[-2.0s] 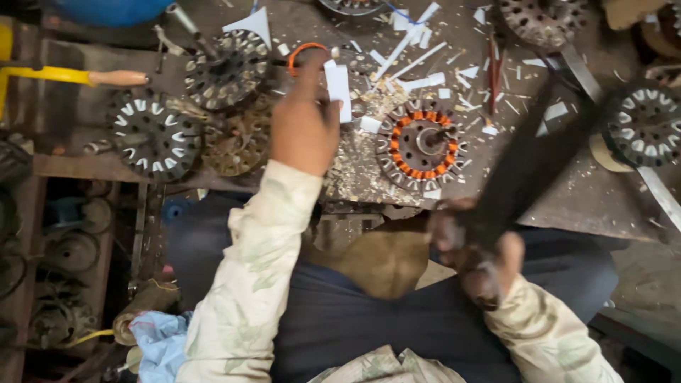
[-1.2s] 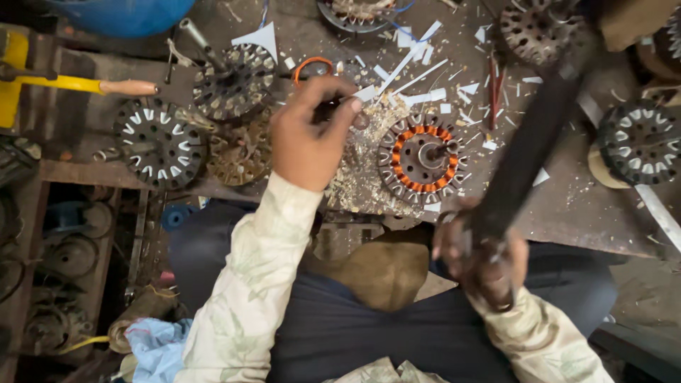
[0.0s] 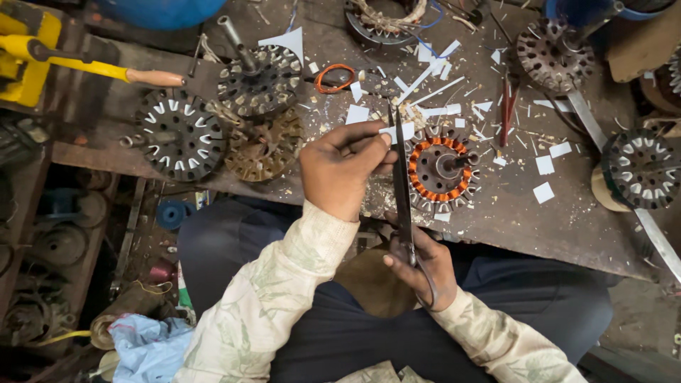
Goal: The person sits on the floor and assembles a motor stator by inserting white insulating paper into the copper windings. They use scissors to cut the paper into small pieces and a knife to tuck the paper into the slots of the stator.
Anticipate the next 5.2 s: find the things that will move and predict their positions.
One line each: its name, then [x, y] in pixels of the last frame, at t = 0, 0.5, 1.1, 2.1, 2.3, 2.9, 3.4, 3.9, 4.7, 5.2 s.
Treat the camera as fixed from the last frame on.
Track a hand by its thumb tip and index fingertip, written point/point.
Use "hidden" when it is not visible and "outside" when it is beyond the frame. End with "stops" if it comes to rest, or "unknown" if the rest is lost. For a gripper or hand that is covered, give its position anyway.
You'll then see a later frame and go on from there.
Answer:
large metal scissors: [404, 207] [409, 206] [421, 210] [506, 164] stops
small white insulating paper piece: [393, 134] [391, 132] [394, 133] [431, 163] [437, 187] [450, 239] [439, 237] stops
left hand: [381, 138]/[380, 127] [382, 138]/[382, 123] [386, 136]/[385, 125] [425, 174]/[423, 162] [436, 236]/[439, 226] [440, 248]/[442, 235] [429, 233]/[431, 229] [430, 234]/[430, 226] [431, 232]/[436, 225] [432, 230]/[429, 226]
right hand: [386, 263]/[389, 217] [394, 268]/[394, 216] [404, 263]/[415, 218] [532, 197]/[528, 181] [436, 243]/[448, 229] [449, 248]/[459, 239] [443, 245]/[455, 231] [438, 254]/[451, 236] [448, 245]/[456, 235] [445, 242]/[445, 233]

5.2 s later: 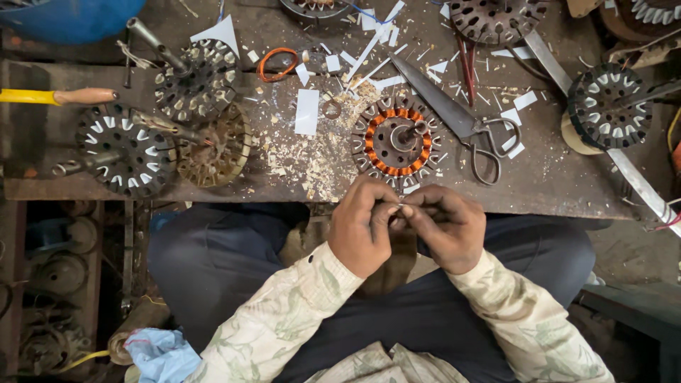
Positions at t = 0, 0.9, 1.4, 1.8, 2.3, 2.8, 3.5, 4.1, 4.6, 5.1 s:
stator with copper windings: [397, 141] [397, 143] [408, 140] [414, 129] [418, 137] [420, 134] [421, 133] [424, 132] stops
small white insulating paper piece: [401, 204] [451, 171] [457, 149] [433, 145] [437, 152] [431, 150] [435, 148] stops
left hand: [391, 201]/[388, 197] [377, 101]/[365, 111] [392, 120]/[384, 116] [410, 149]/[415, 101] [417, 160]/[429, 118] [412, 157]/[416, 103] [405, 163]/[422, 146] [396, 170]/[425, 146] [398, 172]/[427, 150] [397, 176]/[429, 151]
right hand: [410, 211]/[409, 201] [449, 174]/[459, 167] [461, 153]/[462, 142] [441, 155]/[447, 148] [435, 161]/[445, 155] [435, 158]/[442, 152] [439, 158]/[447, 154] [441, 163]/[445, 145] stops

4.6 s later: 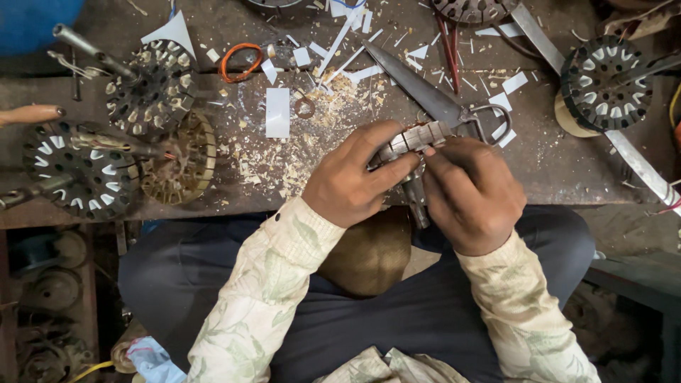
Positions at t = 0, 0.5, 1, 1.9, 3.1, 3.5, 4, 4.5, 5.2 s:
stator with copper windings: [408, 143] [410, 143] [412, 138] [405, 143] [389, 143] [362, 140] [376, 156] stops
small white insulating paper piece: [422, 150] [423, 150] [424, 149] [411, 152] [432, 169] [411, 196] hidden hidden hidden
left hand: [383, 177]/[412, 155] [383, 181]/[415, 156] [382, 174]/[406, 144] [386, 162]/[402, 118] [389, 160]/[391, 102] [376, 181]/[341, 97] [362, 177]/[379, 123] [375, 172]/[387, 128] [377, 172]/[380, 129]
right hand: [428, 164]/[433, 152] [432, 165]/[433, 151] [437, 166]/[430, 150] [419, 176]/[415, 154] [436, 168]/[447, 161] [421, 200]/[430, 194] [393, 186]/[389, 167] [399, 182]/[394, 163] [420, 177]/[421, 166]

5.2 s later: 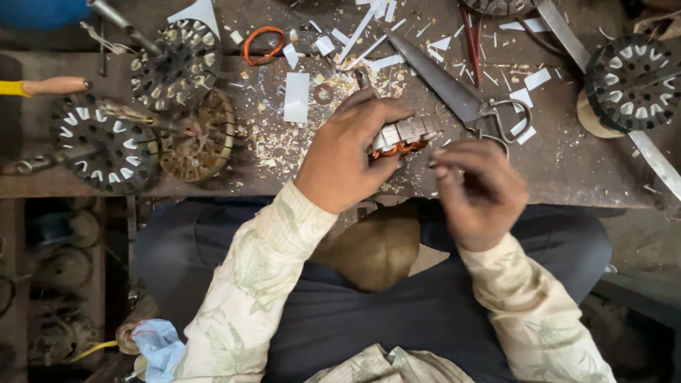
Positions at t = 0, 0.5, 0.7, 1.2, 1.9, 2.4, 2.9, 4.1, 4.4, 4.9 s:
large metal scissors: [463, 103] [463, 103] [464, 104] [527, 93] [545, 162] [540, 165] [539, 168] [535, 159] [538, 154] [532, 155]
left hand: [397, 158]/[404, 113] [392, 146]/[394, 103] [391, 149]/[396, 102] [389, 150]/[395, 104] [396, 153]/[396, 101] [399, 160]/[410, 115] [403, 169]/[417, 125] [399, 163]/[416, 121] [399, 161]/[412, 118] [398, 155]/[410, 110]
right hand: [440, 164]/[442, 153] [445, 140]/[452, 127] [450, 120]/[462, 87] [517, 101]/[531, 52] [546, 161]/[523, 150] [543, 176]/[526, 154] [541, 185]/[524, 156] [496, 171]/[510, 155] [504, 157]/[510, 142] [511, 169]/[503, 144]

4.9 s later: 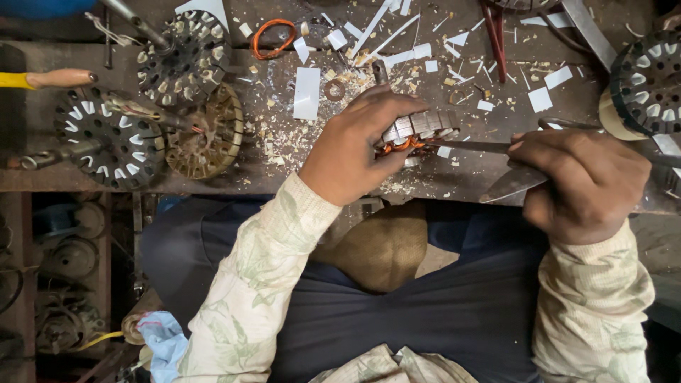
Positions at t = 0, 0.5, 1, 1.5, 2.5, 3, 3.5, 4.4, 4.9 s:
large metal scissors: [553, 154] [549, 154] [550, 157] [547, 155] [562, 173] [508, 65] [501, 92] [493, 93] [493, 93]
stator with copper windings: [413, 130] [410, 124] [411, 126] [409, 125] [409, 121] [418, 117] [418, 117] [397, 116] [404, 123]
small white insulating paper piece: [444, 151] [444, 151] [444, 151] [444, 151] [444, 151] [444, 151] [444, 151] [433, 143] [425, 138]
left hand: [408, 151]/[423, 103] [406, 148]/[412, 96] [405, 146]/[415, 97] [405, 146]/[409, 96] [399, 139]/[413, 78] [407, 123]/[393, 106] [396, 122]/[397, 111] [385, 119]/[378, 109] [382, 137]/[395, 122]
right hand: [530, 169]/[522, 142] [546, 163]/[525, 143] [516, 170]/[518, 148] [527, 167]/[516, 140] [558, 151]/[546, 133] [492, 53]/[497, 2] [475, 73]/[476, 45] [449, 152]/[457, 139] [433, 152]/[441, 139]

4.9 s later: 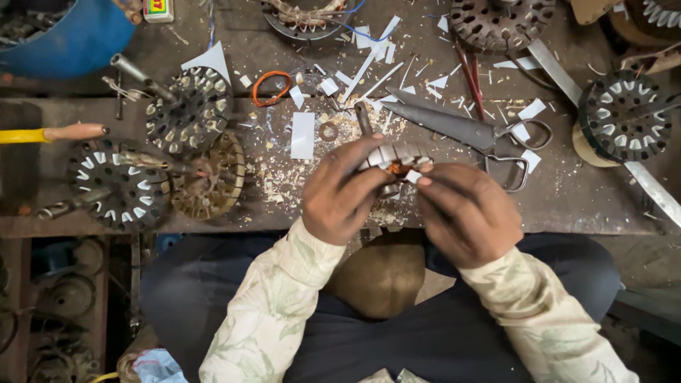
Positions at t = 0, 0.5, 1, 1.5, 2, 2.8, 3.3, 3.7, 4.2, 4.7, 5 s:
stator with copper windings: [392, 166] [398, 166] [399, 167] [399, 166] [405, 171] [374, 160] [371, 165] [365, 165] [394, 162] stops
small white insulating paper piece: [413, 177] [408, 182] [410, 184] [411, 178] hidden hidden [369, 176] [363, 176] [392, 172] [398, 178] [402, 181]
left hand: [374, 178]/[383, 166] [384, 185]/[392, 173] [389, 183]/[392, 178] [390, 187]/[395, 178] [394, 192]/[393, 184] [355, 182]/[348, 150] [352, 178]/[343, 150] [346, 176]/[340, 150] [388, 180]/[388, 146] [391, 180]/[402, 145] [389, 179]/[401, 143]
right hand: [420, 191]/[426, 181] [416, 204]/[415, 184] [410, 199]/[418, 184] [427, 204]/[416, 176] [427, 203]/[413, 176] [389, 202]/[386, 182] [388, 191]/[395, 164] [384, 191]/[388, 168] [405, 178]/[422, 158] [406, 186]/[413, 170] [404, 191]/[414, 179]

